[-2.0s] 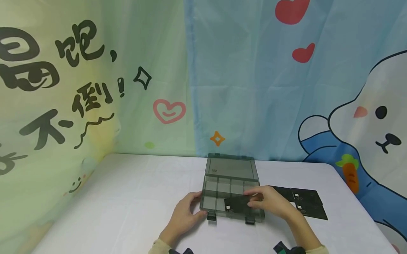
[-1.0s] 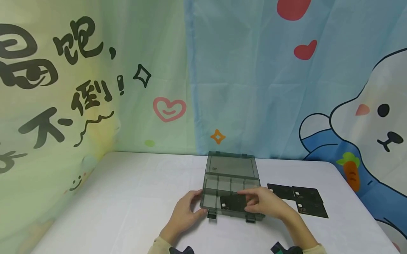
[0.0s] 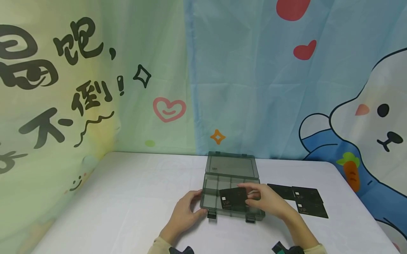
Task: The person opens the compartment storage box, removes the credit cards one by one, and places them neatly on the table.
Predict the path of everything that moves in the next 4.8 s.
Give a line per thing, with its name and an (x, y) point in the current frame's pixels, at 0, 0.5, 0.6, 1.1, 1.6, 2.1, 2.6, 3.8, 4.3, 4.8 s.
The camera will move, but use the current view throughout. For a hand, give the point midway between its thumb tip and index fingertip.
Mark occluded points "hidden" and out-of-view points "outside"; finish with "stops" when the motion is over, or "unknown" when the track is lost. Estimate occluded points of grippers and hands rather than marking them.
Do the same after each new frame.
black credit card: (233, 198) (234, 199) (235, 199) (241, 197) (250, 195) (258, 193) (264, 192) (274, 193) (277, 195) (282, 196)
right hand: (245, 191) (245, 194) (246, 194) (253, 192) (262, 190) (270, 188) (276, 187) (287, 188) (290, 190) (295, 193)

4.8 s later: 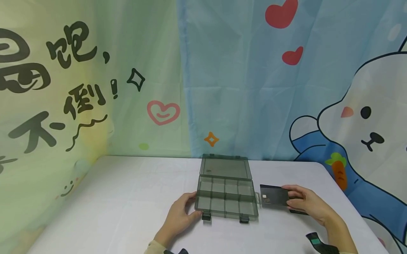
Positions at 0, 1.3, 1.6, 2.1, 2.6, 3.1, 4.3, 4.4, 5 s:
right hand: (287, 192) (289, 198) (288, 198) (289, 198) (289, 199) (289, 200) (282, 193) (278, 196) (274, 202)

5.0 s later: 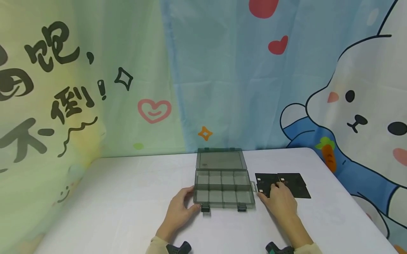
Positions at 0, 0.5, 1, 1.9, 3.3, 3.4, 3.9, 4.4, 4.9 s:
right hand: (270, 189) (270, 191) (270, 191) (272, 190) (280, 181) (282, 182) (284, 183) (292, 188) (292, 190)

